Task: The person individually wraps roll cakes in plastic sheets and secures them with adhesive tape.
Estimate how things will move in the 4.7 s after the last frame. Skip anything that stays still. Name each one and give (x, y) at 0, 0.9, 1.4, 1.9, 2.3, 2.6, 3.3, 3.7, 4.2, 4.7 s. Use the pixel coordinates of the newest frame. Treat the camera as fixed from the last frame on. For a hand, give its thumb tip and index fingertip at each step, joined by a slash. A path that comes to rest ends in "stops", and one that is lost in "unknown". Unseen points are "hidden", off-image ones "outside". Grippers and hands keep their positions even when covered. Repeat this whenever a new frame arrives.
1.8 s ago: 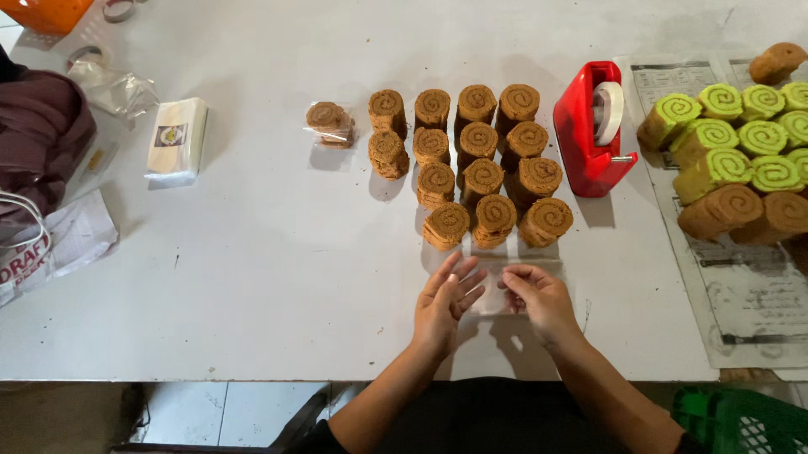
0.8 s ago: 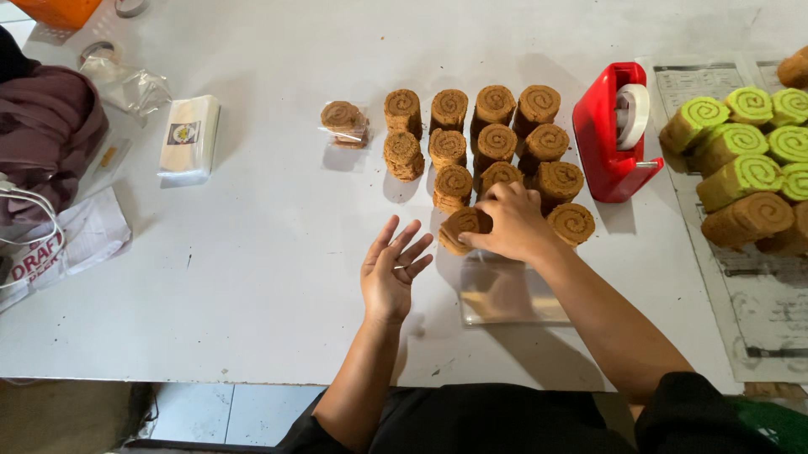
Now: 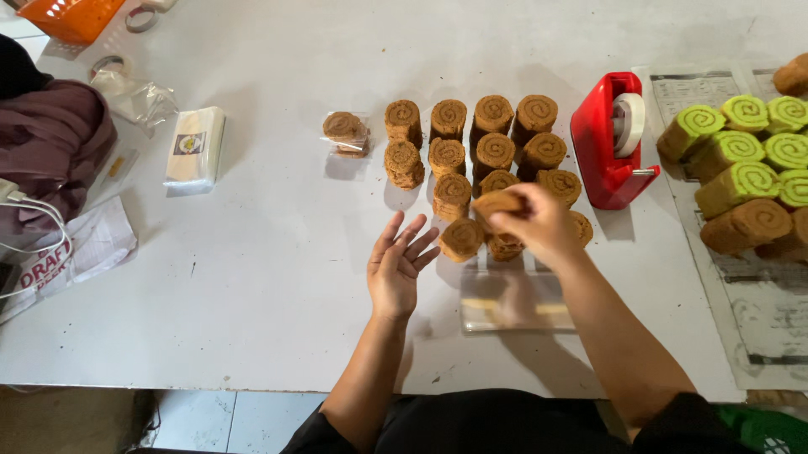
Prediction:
brown roll cake slice: (497, 204) (510, 234) (509, 229) (489, 228) (523, 233) (514, 252) (514, 266) stops
clear plastic wrapping sheet: (407, 252) (497, 245) (506, 235) (503, 235) (519, 257) (509, 264) stops
left hand: (403, 246)/(400, 214) (473, 248)/(476, 217) (488, 251)/(479, 219) (475, 247)/(460, 221) (497, 318)/(475, 230) (459, 252)/(486, 235) (495, 262)/(494, 231) (494, 264)/(498, 233) (489, 264)/(499, 247) (518, 330)/(517, 328)
right hand: (492, 230)/(493, 203) (509, 242)/(529, 221) (510, 235)/(533, 225) (513, 261)/(509, 263) (545, 234)/(548, 231) (526, 240)/(520, 231) (524, 252)/(522, 223) (532, 255)/(526, 235) (534, 251)/(527, 255) (523, 253)/(520, 252)

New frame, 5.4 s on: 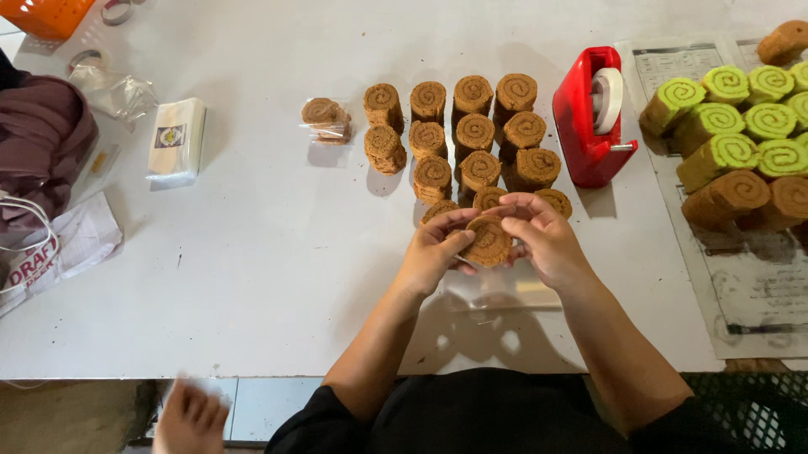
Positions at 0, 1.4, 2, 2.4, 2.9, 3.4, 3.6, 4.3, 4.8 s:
brown roll cake slice: (486, 241) (470, 227) (470, 227) (472, 227) (462, 226) (458, 227) (469, 229) (494, 228) (492, 221)
clear plastic wrapping sheet: (484, 245) (471, 220) (478, 217) (479, 221) (477, 222) (476, 219) (480, 230) (482, 236) (475, 236)
left hand: (424, 238)/(421, 230) (478, 244)/(458, 208) (458, 231)/(461, 206) (456, 229)/(464, 206) (453, 230)/(453, 206) (438, 233)/(444, 207) (444, 237)/(452, 208) (407, 237)/(446, 209) (375, 238)/(456, 216)
right hand: (504, 227)/(502, 201) (481, 240)/(488, 242) (482, 241)/(483, 244) (481, 241)/(482, 243) (523, 246)/(527, 217) (535, 238)/(565, 220) (495, 243)/(500, 223) (491, 245)/(502, 224) (493, 226)/(501, 199)

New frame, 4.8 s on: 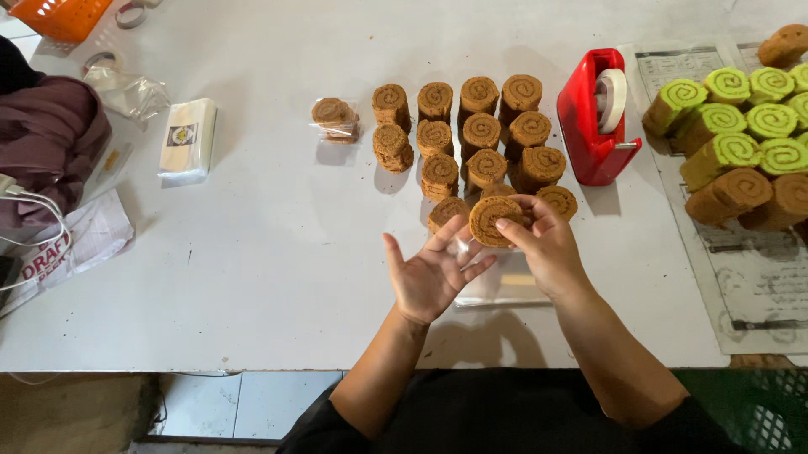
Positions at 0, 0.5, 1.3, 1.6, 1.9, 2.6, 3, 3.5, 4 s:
brown roll cake slice: (496, 221) (481, 234) (472, 236) (468, 238) (469, 240) (487, 241) (484, 242) stops
clear plastic wrapping sheet: (480, 236) (475, 244) (472, 234) (465, 246) (469, 248) (481, 249) (482, 248) (486, 241) (495, 237)
left hand: (382, 238)/(461, 216) (441, 239)/(471, 218) (433, 241)/(456, 214) (421, 242)/(455, 215) (426, 245)/(455, 222) (430, 227)/(480, 232) (413, 229)/(481, 227) (396, 224)/(469, 224) (413, 228)/(474, 226)
right hand: (497, 225)/(504, 200) (478, 239)/(494, 207) (458, 256)/(484, 215) (511, 248)/(522, 235) (511, 245)/(498, 252) (500, 246)/(504, 237) (497, 247)/(508, 234) (524, 242)/(510, 234) (524, 245)/(513, 222)

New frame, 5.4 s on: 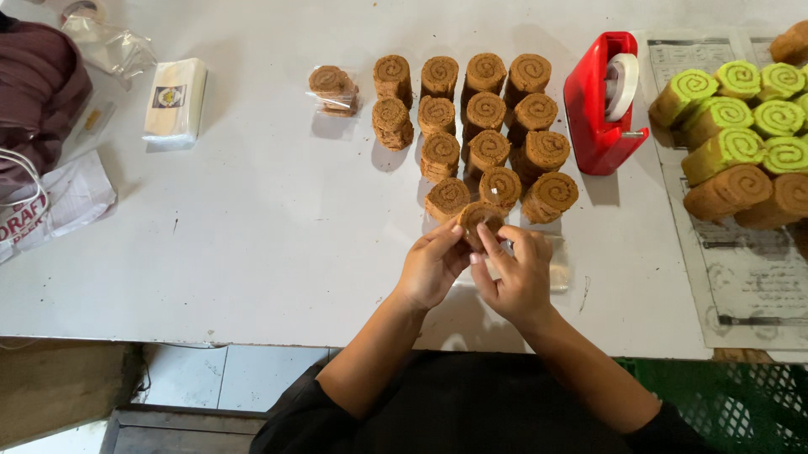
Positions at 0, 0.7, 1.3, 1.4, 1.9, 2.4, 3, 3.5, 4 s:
brown roll cake slice: (480, 224) (487, 252) (482, 225) (479, 229) (486, 234) (486, 243) stops
clear plastic wrapping sheet: (485, 218) (481, 247) (482, 229) (479, 231) (486, 234) (486, 239) stops
left hand: (460, 231)/(471, 214) (478, 247)/(484, 226) (481, 215)/(470, 187) (479, 217)/(475, 200) (485, 223)/(483, 209) (482, 224)/(488, 207) (477, 234)/(491, 228) stops
right hand: (475, 254)/(477, 228) (489, 245)/(480, 220) (492, 232)/(495, 213) (490, 235)/(493, 216) (492, 224)/(496, 218) (493, 228)/(495, 225) (497, 232)/(497, 233) stops

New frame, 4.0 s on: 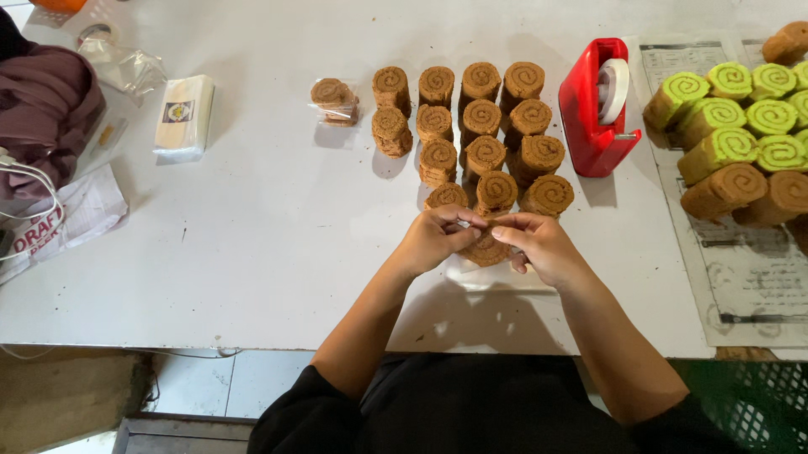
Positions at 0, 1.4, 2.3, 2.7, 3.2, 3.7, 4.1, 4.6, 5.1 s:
brown roll cake slice: (486, 243) (476, 222) (470, 226) (473, 229) (471, 232) (469, 234) (468, 231) (474, 226) (475, 230)
clear plastic wrapping sheet: (486, 241) (480, 220) (474, 224) (477, 228) (471, 230) (470, 231) (473, 227) stops
piece of clear adhesive tape: hidden hidden (628, 138) (625, 149) (500, 237) (481, 246) (510, 211) (512, 214) (516, 201)
left hand: (478, 238)/(483, 224) (473, 218)/(469, 212) (468, 221)/(466, 215) (470, 223)/(467, 217) (466, 226)/(460, 219) (469, 229)/(464, 220) (464, 228)/(461, 219) (468, 229)/(464, 221) (476, 244)/(462, 210)
right hand: (491, 233)/(489, 229) (633, 124)/(642, 127) (625, 145)/(628, 146) (624, 152)/(624, 158) (504, 233)/(505, 239) (481, 253)/(497, 259) (505, 225)/(501, 236) (480, 251)/(508, 216) (489, 235)/(518, 202)

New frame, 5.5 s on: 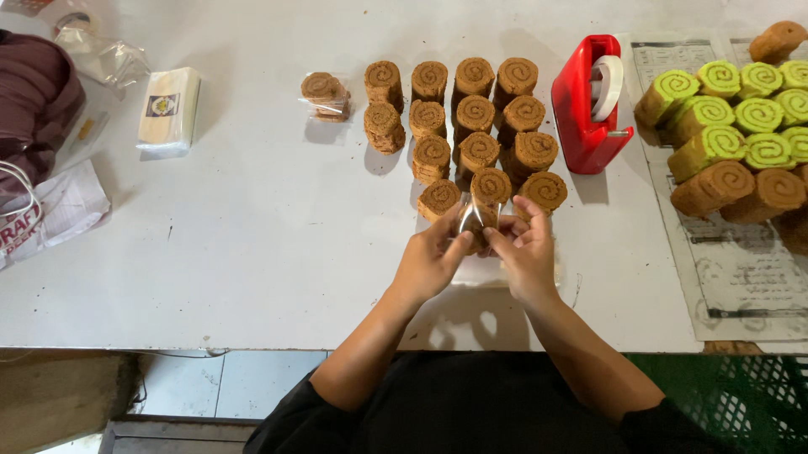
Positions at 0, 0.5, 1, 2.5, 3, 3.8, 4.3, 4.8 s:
piece of clear adhesive tape: (516, 198) (515, 198) (516, 202) (512, 197) (511, 196) (510, 198) (512, 215) (476, 229)
left hand: (470, 239)/(458, 207) (437, 229)/(461, 213) (455, 225)/(458, 204) (459, 226)/(456, 221) (465, 227)/(456, 223) (463, 228)/(452, 222) (461, 225)/(449, 218) (466, 222)/(459, 214)
right hand: (490, 234)/(517, 198) (489, 234)/(517, 199) (480, 238)/(513, 202) (476, 234)/(513, 198) (469, 238)/(512, 195) (477, 234)/(510, 198) (512, 216)/(508, 216) (476, 231)/(472, 232)

